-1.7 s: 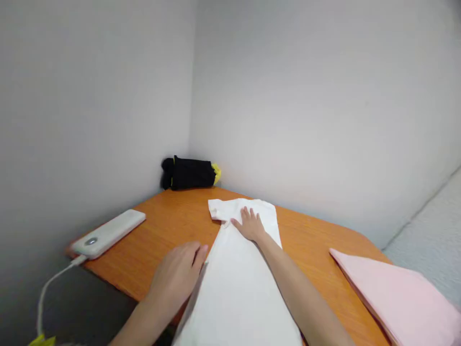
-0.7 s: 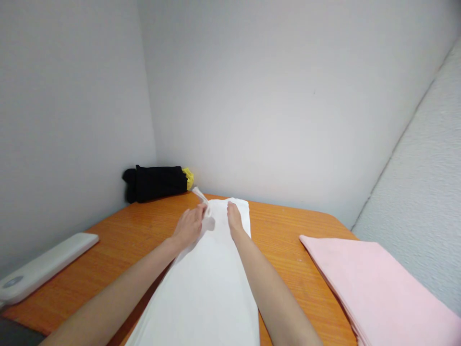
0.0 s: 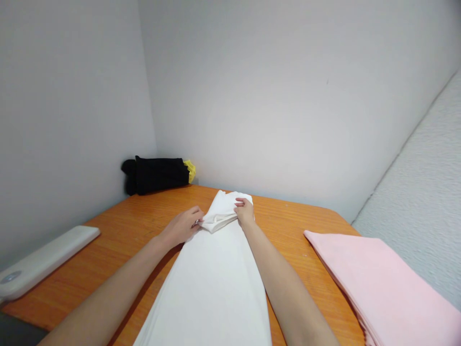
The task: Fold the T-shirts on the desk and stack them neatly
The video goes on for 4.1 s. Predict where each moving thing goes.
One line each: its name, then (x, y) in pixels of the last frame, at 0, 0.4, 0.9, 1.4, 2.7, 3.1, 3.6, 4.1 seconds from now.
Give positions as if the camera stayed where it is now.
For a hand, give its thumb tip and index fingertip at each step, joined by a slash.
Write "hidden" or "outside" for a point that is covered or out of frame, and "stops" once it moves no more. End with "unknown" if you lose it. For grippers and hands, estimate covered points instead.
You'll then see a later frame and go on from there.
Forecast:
white T-shirt: (216, 271) (216, 274) (215, 293) (212, 299) outside (229, 286) outside outside
left hand: (200, 223)/(202, 225) (199, 227)/(209, 231) (192, 237)/(207, 227) outside (84, 315)/(168, 284) (185, 345)/(193, 289) (200, 325)/(199, 291) (237, 298)/(226, 292)
right hand: (236, 210)/(235, 200) (222, 212)/(218, 206) (224, 218)/(223, 206) outside unknown

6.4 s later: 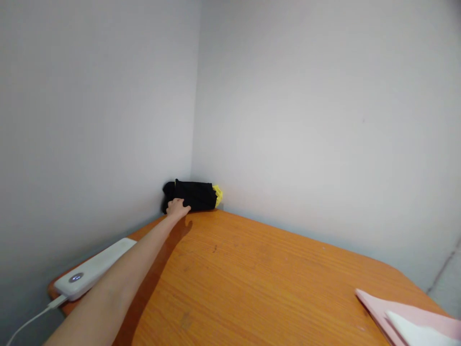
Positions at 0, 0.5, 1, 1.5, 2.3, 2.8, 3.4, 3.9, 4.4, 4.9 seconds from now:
black T-shirt with white logo: (196, 196) (206, 199) outside outside hidden hidden hidden hidden outside (241, 334)
left hand: (190, 206)/(184, 200) (205, 216)/(204, 212) outside outside outside unknown

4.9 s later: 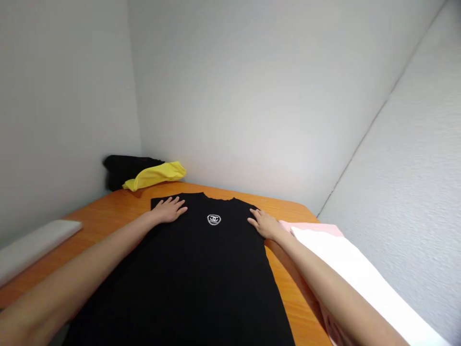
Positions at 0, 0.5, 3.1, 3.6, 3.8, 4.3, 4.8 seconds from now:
black T-shirt with white logo: (198, 269) (202, 265) (179, 276) (181, 270) (181, 271) (183, 268) (181, 272)
left hand: (187, 209)/(185, 202) (191, 205)/(190, 196) (128, 250)/(128, 264) (182, 206)/(177, 207) (182, 210)/(184, 210) (173, 221)/(182, 215) (165, 222)/(174, 214)
right hand: (249, 219)/(252, 212) (247, 216)/(251, 207) (185, 209)/(191, 205) (192, 204)/(192, 203) (207, 195)/(202, 195) (199, 204)/(199, 198) (202, 210)/(197, 202)

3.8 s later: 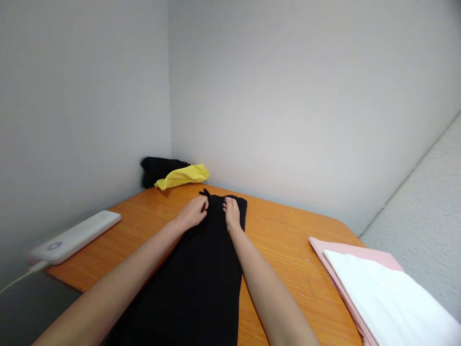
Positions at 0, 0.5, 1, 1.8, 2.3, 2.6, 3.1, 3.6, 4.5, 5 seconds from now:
black T-shirt with white logo: (202, 274) (204, 271) (202, 274) (188, 302) (186, 327) (204, 282) (210, 277) (224, 310) outside (396, 296)
left hand: (206, 211)/(207, 212) (197, 222)/(205, 216) (189, 223)/(198, 215) outside (92, 307)/(141, 289) (183, 238)/(197, 222) (200, 302)/(201, 263) (207, 282)/(186, 284) unknown
right hand: (230, 199)/(224, 198) (221, 207)/(222, 201) (224, 214)/(219, 205) outside outside/(252, 326) (250, 242)/(251, 234) (213, 308)/(225, 269) (264, 340)/outside outside outside/(373, 293)

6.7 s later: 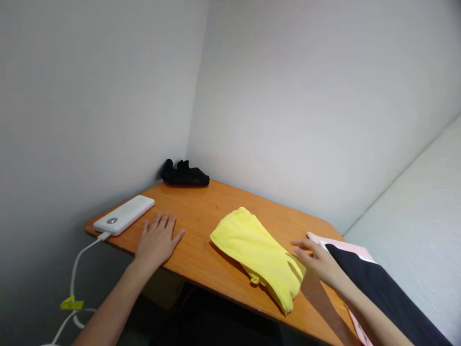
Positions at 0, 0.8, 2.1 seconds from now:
yellow T-shirt: (258, 252) (284, 291) (306, 244)
left hand: (181, 230)/(175, 218) (270, 266)/(255, 254) (248, 106)/(240, 91)
right hand: (294, 249)/(290, 247) (259, 262)/(262, 247) (445, 174)/(441, 167)

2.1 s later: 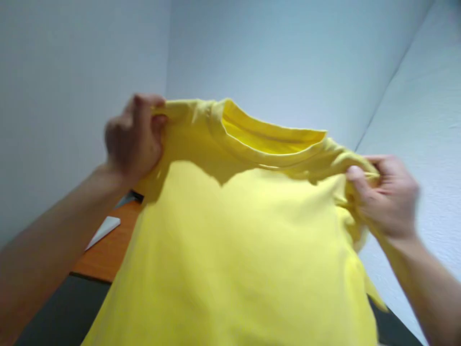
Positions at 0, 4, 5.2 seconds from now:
yellow T-shirt: (245, 240) (187, 269) (195, 259)
right hand: (326, 169)/(327, 164) (202, 214)/(206, 206) (213, 203)/(212, 201)

